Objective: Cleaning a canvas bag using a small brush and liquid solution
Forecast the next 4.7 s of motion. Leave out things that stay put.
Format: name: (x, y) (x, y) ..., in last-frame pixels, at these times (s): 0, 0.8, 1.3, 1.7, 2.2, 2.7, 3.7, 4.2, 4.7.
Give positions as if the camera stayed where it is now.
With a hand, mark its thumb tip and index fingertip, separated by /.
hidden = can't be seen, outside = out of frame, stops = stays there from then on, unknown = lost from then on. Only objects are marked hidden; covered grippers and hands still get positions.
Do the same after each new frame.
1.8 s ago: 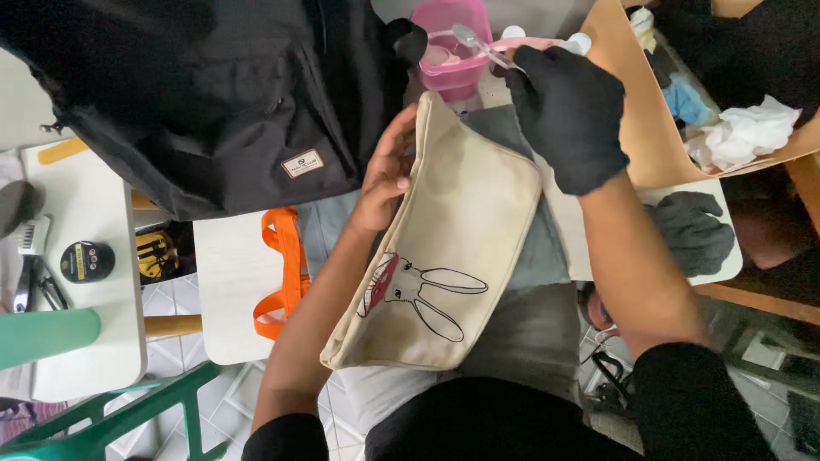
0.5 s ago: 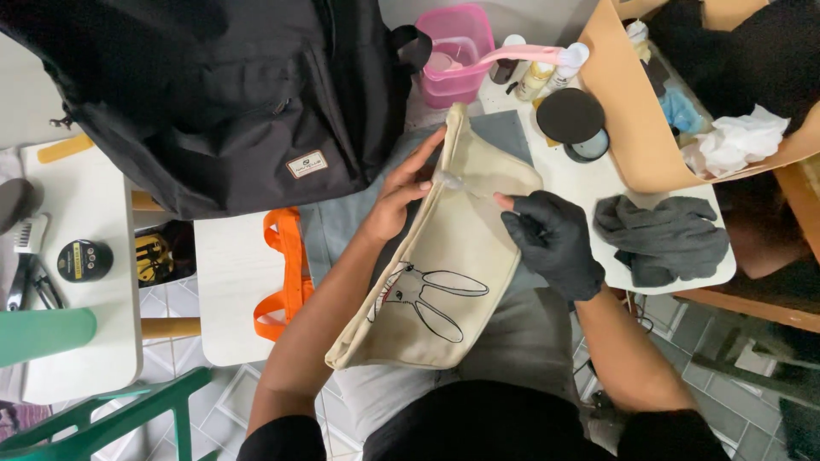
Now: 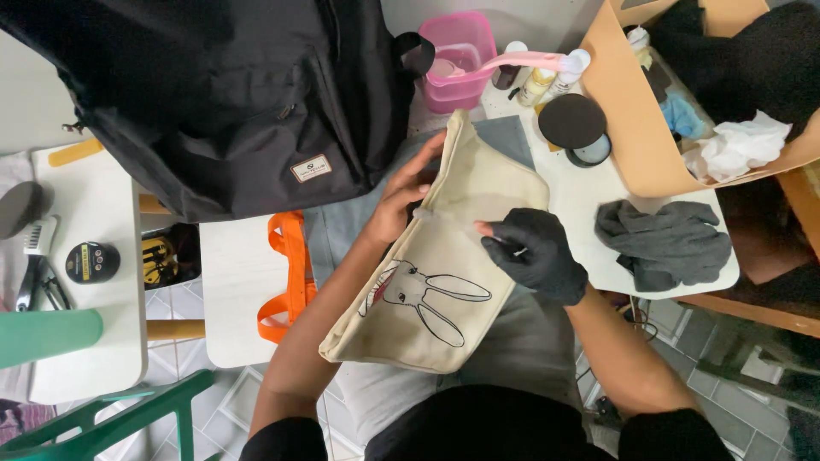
clear toothbrush: (464, 225) (448, 230) (411, 294) (496, 195) (490, 135) (483, 73) (469, 186) (475, 169) (497, 141)
left hand: (431, 191)/(445, 130) (419, 187)/(435, 125) (417, 186)/(433, 125) (418, 183)/(436, 126) (418, 186)/(439, 129) (415, 184)/(437, 132) stops
right hand: (482, 236)/(478, 225) (466, 246)/(463, 234) (431, 305)/(422, 293) (504, 224)/(506, 203) (487, 55)/(501, 61) (502, 80)/(504, 84) (487, 198)/(484, 185) (495, 191)/(495, 175) (508, 154)/(517, 137)

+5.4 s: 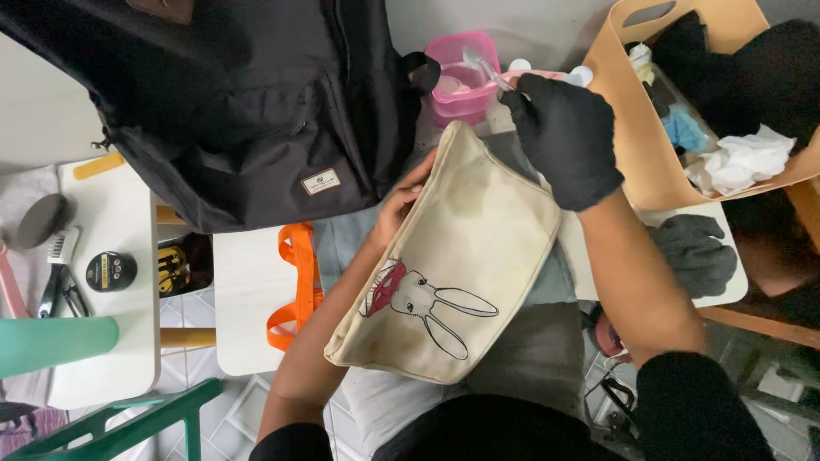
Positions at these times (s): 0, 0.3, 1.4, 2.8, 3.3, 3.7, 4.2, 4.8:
clear toothbrush: (497, 78) (497, 93) (496, 147) (484, 177) (474, 199) (497, 160) (496, 161) (444, 230)
left hand: (419, 192)/(440, 151) (416, 192)/(441, 147) (423, 215)/(442, 150) (430, 217)/(445, 153) (427, 214)/(445, 151) (424, 215)/(445, 154) (423, 216)/(444, 153) (369, 181)/(448, 155)
right hand: (507, 95)/(503, 84) (503, 83)/(500, 80) (513, 157)/(523, 140) (514, 194)/(514, 181) (493, 214)/(495, 198) (511, 178)/(522, 161) (507, 182)/(517, 163) (463, 244)/(465, 236)

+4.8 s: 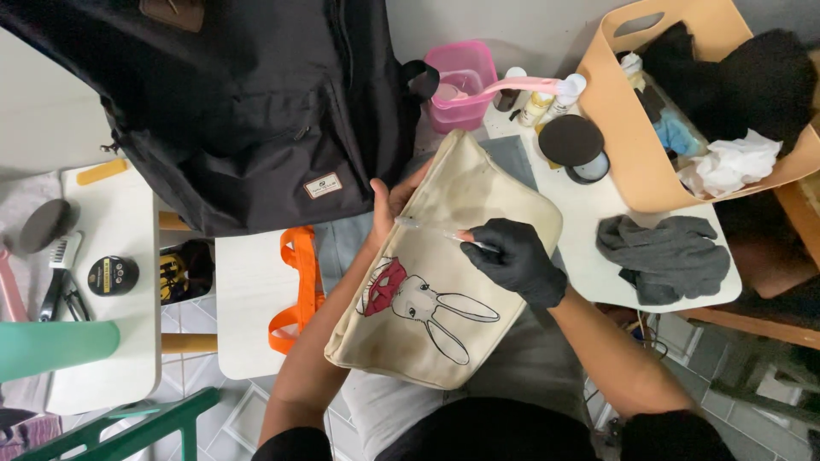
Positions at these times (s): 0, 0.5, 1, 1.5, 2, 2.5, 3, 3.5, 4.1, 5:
clear toothbrush: (445, 232) (446, 229) (453, 207) (455, 196) (463, 191) (462, 195) (470, 148) (480, 92) (502, 106) (426, 238)
left hand: (371, 184)/(448, 159) (362, 183)/(451, 158) (365, 191)/(439, 169) (358, 188)/(436, 163) (349, 176)/(435, 152) (343, 174)/(427, 152) (358, 173)/(432, 157) (360, 172)/(436, 155) (353, 171)/(433, 150) (350, 169)/(429, 152)
right hand: (463, 246)/(466, 238) (457, 246)/(465, 235) (466, 227)/(470, 215) (471, 212)/(475, 201) (479, 212)/(483, 203) (477, 213)/(481, 204) (496, 80)/(505, 84) (472, 119)/(509, 86) (533, 118)/(524, 110) (439, 255)/(434, 243)

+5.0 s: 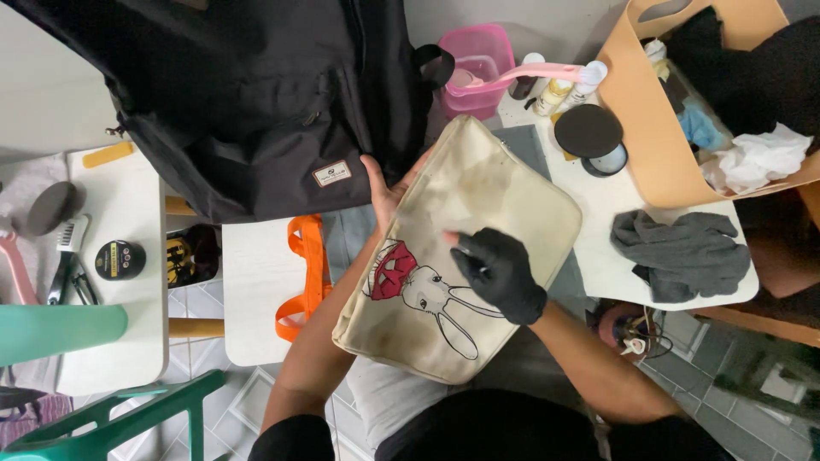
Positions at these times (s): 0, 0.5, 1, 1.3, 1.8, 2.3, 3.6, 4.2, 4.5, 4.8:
clear toothbrush: (437, 230) (434, 239) (430, 240) (427, 244) (419, 242) (438, 230) (473, 180) (472, 167) (497, 117) (491, 140)
right hand: (450, 249)/(446, 236) (450, 254)/(442, 241) (448, 256)/(440, 242) (446, 255)/(442, 243) (437, 254)/(432, 243) (454, 244)/(450, 232) (487, 201)/(489, 190) (490, 192)/(492, 177) (517, 145)/(524, 131) (506, 165)/(514, 151)

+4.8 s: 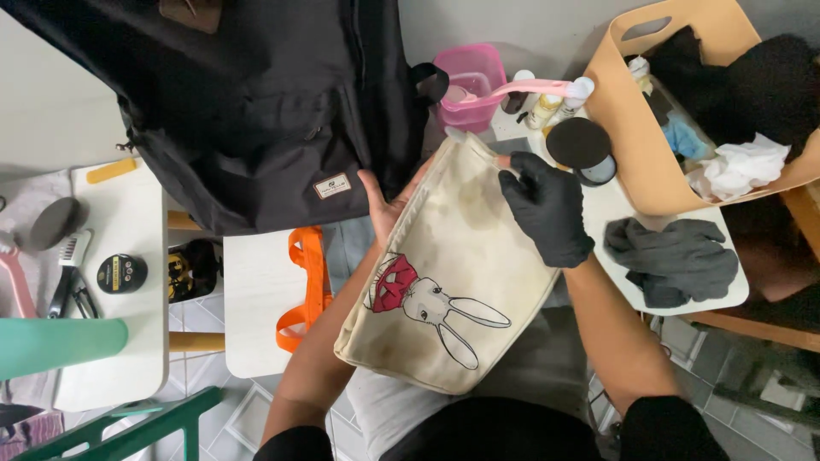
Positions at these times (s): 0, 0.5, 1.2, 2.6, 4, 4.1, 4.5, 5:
clear toothbrush: (486, 152) (490, 168) (494, 152) (472, 168) (428, 257) (401, 298) (415, 280) (403, 290)
right hand: (501, 176)/(508, 162) (500, 187)/(501, 176) (512, 176)/(510, 166) (491, 181)/(491, 170) (445, 275)/(443, 263) (426, 310)/(419, 299) (438, 298)/(430, 282) (427, 310)/(423, 295)

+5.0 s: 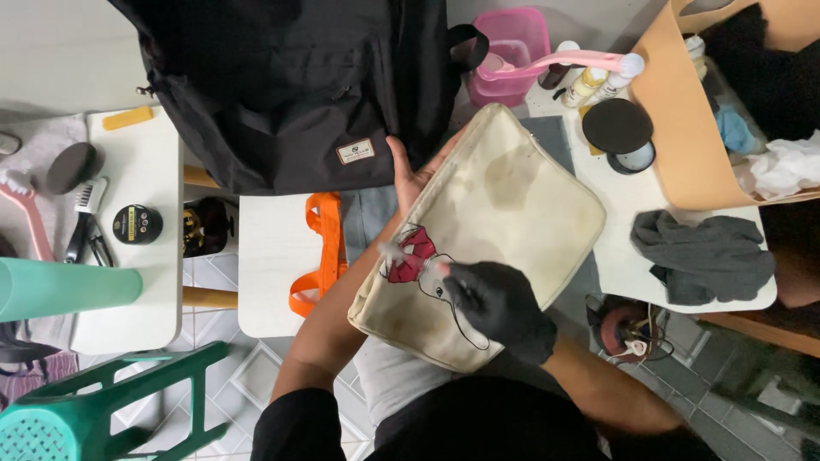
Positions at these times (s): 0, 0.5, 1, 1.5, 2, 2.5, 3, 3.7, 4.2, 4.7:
cream canvas pouch with rabbit print: (477, 239) (476, 239) (478, 241) (483, 240) (484, 240) (489, 237) (479, 235) (397, 199) (413, 194) (436, 227)
clear toothbrush: (424, 262) (414, 291) (433, 259) (421, 296) (413, 314) (423, 315) (543, 218) (622, 204) (578, 218) (669, 208)
left hand: (383, 139)/(472, 125) (385, 138)/(474, 124) (385, 142)/(467, 128) (390, 140)/(471, 131) (401, 139)/(472, 133) (436, 134)/(479, 137) (445, 161)/(461, 137) (286, 189)/(254, 142) (349, 233)/(280, 202) (424, 316)/(327, 301)
right hand: (447, 285)/(444, 269) (435, 309)/(427, 295) (454, 271)/(446, 259) (443, 306)/(433, 294) (445, 318)/(432, 309) (451, 319)/(442, 307) (561, 233)/(561, 220) (629, 229)/(614, 252) (572, 261)/(544, 253) (597, 248)/(623, 258)

